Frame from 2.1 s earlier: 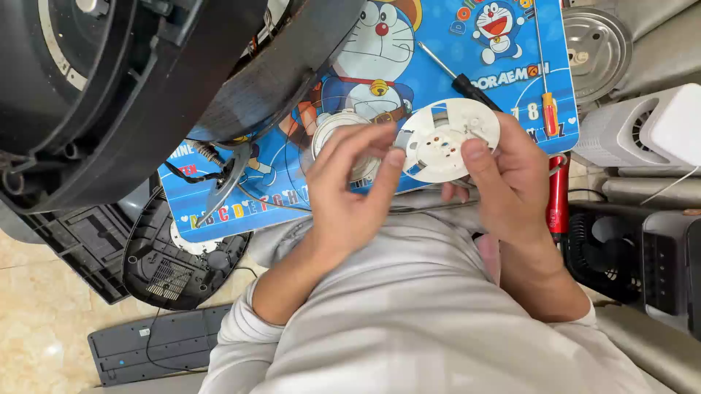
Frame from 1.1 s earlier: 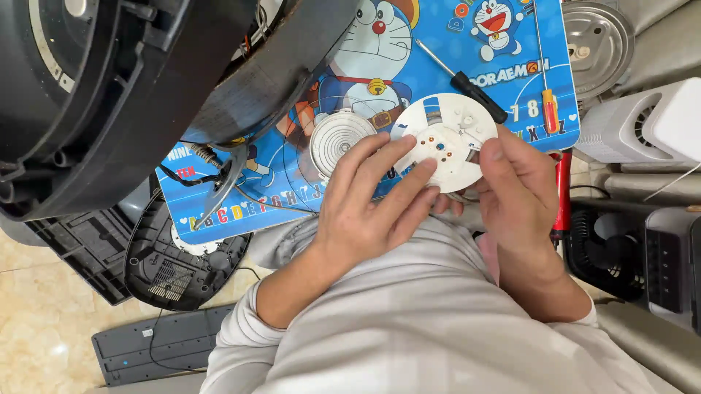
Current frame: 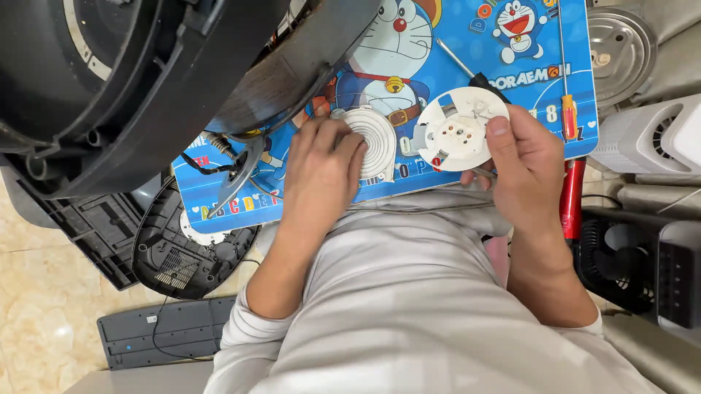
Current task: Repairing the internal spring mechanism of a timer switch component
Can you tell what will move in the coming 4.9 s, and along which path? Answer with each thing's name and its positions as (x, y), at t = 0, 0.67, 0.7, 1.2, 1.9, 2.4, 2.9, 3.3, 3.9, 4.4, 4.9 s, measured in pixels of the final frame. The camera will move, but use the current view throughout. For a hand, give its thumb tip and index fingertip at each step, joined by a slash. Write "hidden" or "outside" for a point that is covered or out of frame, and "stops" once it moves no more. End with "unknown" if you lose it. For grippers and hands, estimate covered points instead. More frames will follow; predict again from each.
white plastic disc with metal contacts: (461, 129) (457, 128) (454, 127) (439, 128) (438, 127) (438, 126) (439, 125) (439, 125) (441, 120) (412, 122) (420, 118)
spiral metal spring: (367, 141) (367, 141) (367, 141) (367, 141) (367, 141) (367, 141) (367, 141) (400, 147) (404, 141) (398, 132) (451, 143)
round white plastic spring housing: (367, 142) (367, 142) (367, 142) (367, 142) (367, 142) (367, 142) (367, 142) (396, 148) (388, 143) (367, 136) (360, 147)
left hand: (365, 142)/(362, 139) (371, 203)/(369, 165) (367, 202)/(367, 167) (364, 178)/(369, 178) (381, 154)/(371, 146) (396, 148)/(356, 92) (393, 150)/(388, 118) (406, 158)/(401, 117) (403, 157)/(366, 140) (383, 141)/(339, 123) (391, 113)/(353, 115)
right hand: (498, 120)/(470, 124) (489, 115)/(465, 121) (487, 116)/(463, 120) (473, 116)/(448, 120) (471, 114)/(446, 118) (472, 113)/(447, 114) (471, 111)/(447, 115) (468, 110)/(444, 114) (472, 108)/(451, 104) (442, 125)/(444, 112) (405, 244)/(400, 124)

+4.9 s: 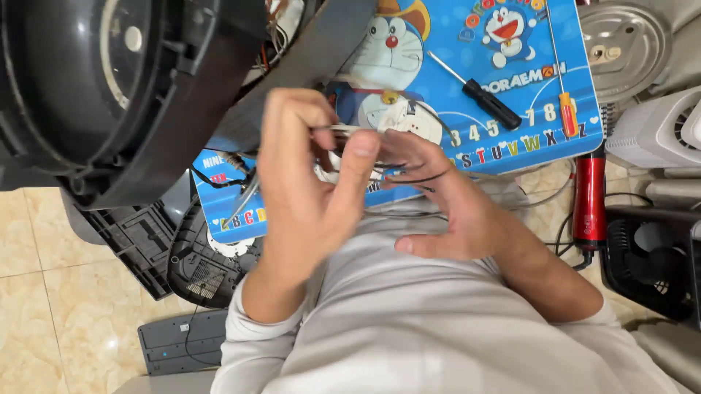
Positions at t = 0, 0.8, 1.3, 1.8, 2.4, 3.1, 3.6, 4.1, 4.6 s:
spiral metal spring: (367, 153) (402, 177) (371, 162) (332, 160) (416, 173) (417, 178) (371, 157) (389, 161) (413, 175)
left hand: (370, 129)/(339, 132) (376, 176)/(334, 140) (385, 171)/(350, 126) (311, 166)/(277, 139) (397, 194)/(411, 181) (415, 190)/(422, 175) (359, 162)/(345, 145) (389, 169)/(376, 155) (419, 191)/(416, 167)
right hand: (403, 249)/(391, 137) (455, 188)/(452, 156) (450, 197)/(450, 141) (688, 134)/(674, 119) (476, 182)/(483, 169) (444, 182)/(445, 172) (456, 203)/(444, 158) (542, 136)/(561, 118) (500, 167)/(482, 158)

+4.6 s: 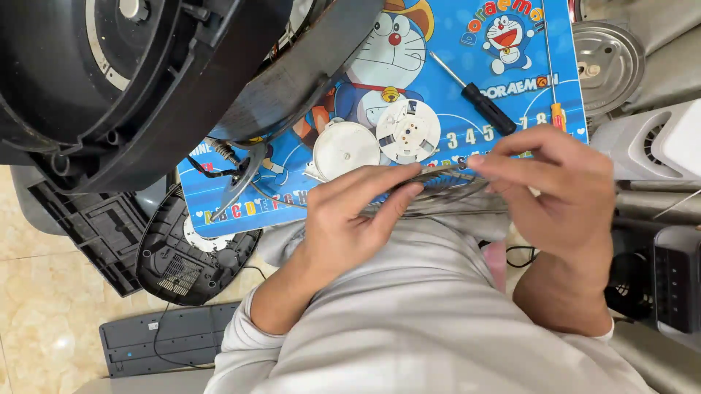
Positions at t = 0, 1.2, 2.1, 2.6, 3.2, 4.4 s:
spiral metal spring: (433, 175) (407, 171) (410, 172) (427, 184) stops
left hand: (415, 193)/(414, 168) (384, 174)/(376, 162) (389, 175)/(381, 162) (404, 195)/(411, 181) (414, 197)/(419, 184) (408, 192)/(414, 180)
right hand: (492, 172)/(477, 162) (459, 191)/(468, 157) (459, 176)/(465, 152) (449, 185)/(438, 176) (450, 181)/(434, 178) (445, 185)/(432, 178)

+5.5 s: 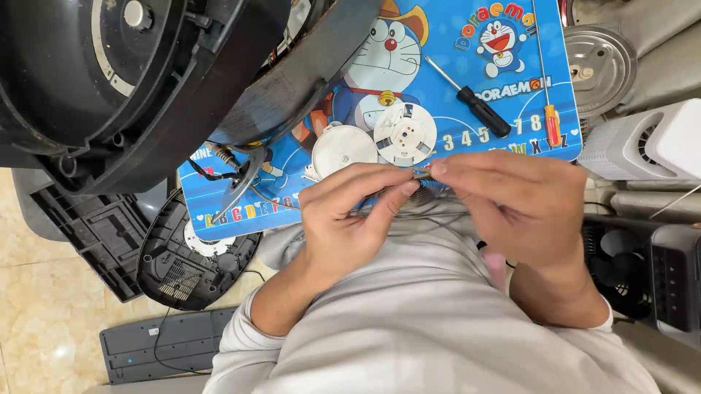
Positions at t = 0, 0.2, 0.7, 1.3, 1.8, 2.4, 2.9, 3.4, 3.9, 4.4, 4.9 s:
spiral metal spring: (426, 183) (421, 184) (427, 196) (428, 193) (427, 181) (428, 181) (428, 192) (431, 198) (430, 199) (432, 187) (441, 180)
left hand: (411, 190)/(406, 175) (408, 189)/(404, 176) (411, 201)/(414, 188) (410, 201)/(408, 189) (403, 197)/(402, 185) (407, 195)/(404, 181) (405, 200)/(412, 188) (418, 201)/(423, 186) (409, 203)/(417, 193) (414, 199)/(412, 187) (411, 188)/(415, 170)
right hand: (459, 182)/(440, 175) (458, 191)/(429, 179) (453, 190)/(436, 187) (454, 195)/(444, 180) (459, 175)/(453, 166) (462, 181)/(453, 172) (448, 189)/(436, 176) (455, 192)/(438, 185) (453, 193)/(439, 185) (465, 178)/(453, 173) (471, 179)/(479, 161)

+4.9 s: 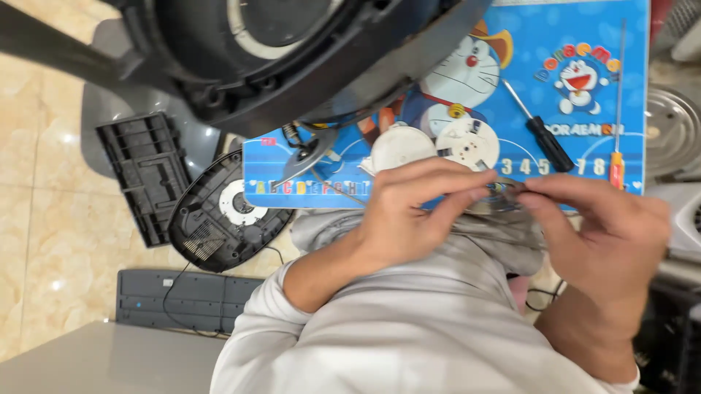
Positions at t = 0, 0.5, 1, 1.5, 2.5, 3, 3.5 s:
spiral metal spring: (503, 194) (492, 202) (492, 205) (490, 203) (457, 168) (459, 174) (475, 185)
left hand: (475, 195)/(490, 178) (472, 200)/(488, 184) (476, 204)/(489, 189) (472, 204)/(485, 189) (434, 171)/(430, 155) (441, 176)/(435, 159) (460, 189)/(460, 164)
right hand: (527, 200)/(541, 184) (520, 208)/(510, 186) (517, 204)/(510, 192) (505, 205)/(499, 188) (527, 194)/(615, 121) (560, 170)/(566, 139) (517, 199)/(511, 175)

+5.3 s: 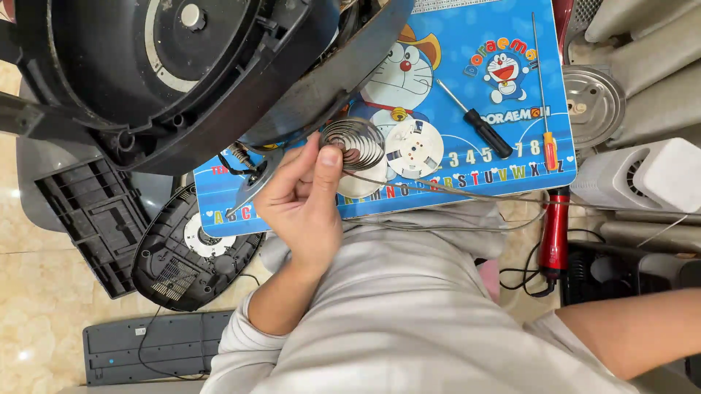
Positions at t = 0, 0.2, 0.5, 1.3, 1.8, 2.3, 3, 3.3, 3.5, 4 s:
spiral metal spring: (354, 144) (354, 144) (341, 144) (442, 188) (449, 190) (440, 194) (438, 187) (441, 195) (433, 194) (431, 188)
left hand: (335, 157)/(317, 140) (335, 157)/(317, 141) (329, 157)/(313, 142) (415, 195)/(427, 179) (426, 195)/(432, 174) (425, 200)/(436, 184) (414, 193)/(419, 181) (416, 201)/(423, 196) (414, 197)/(419, 190) (410, 189)/(411, 180)

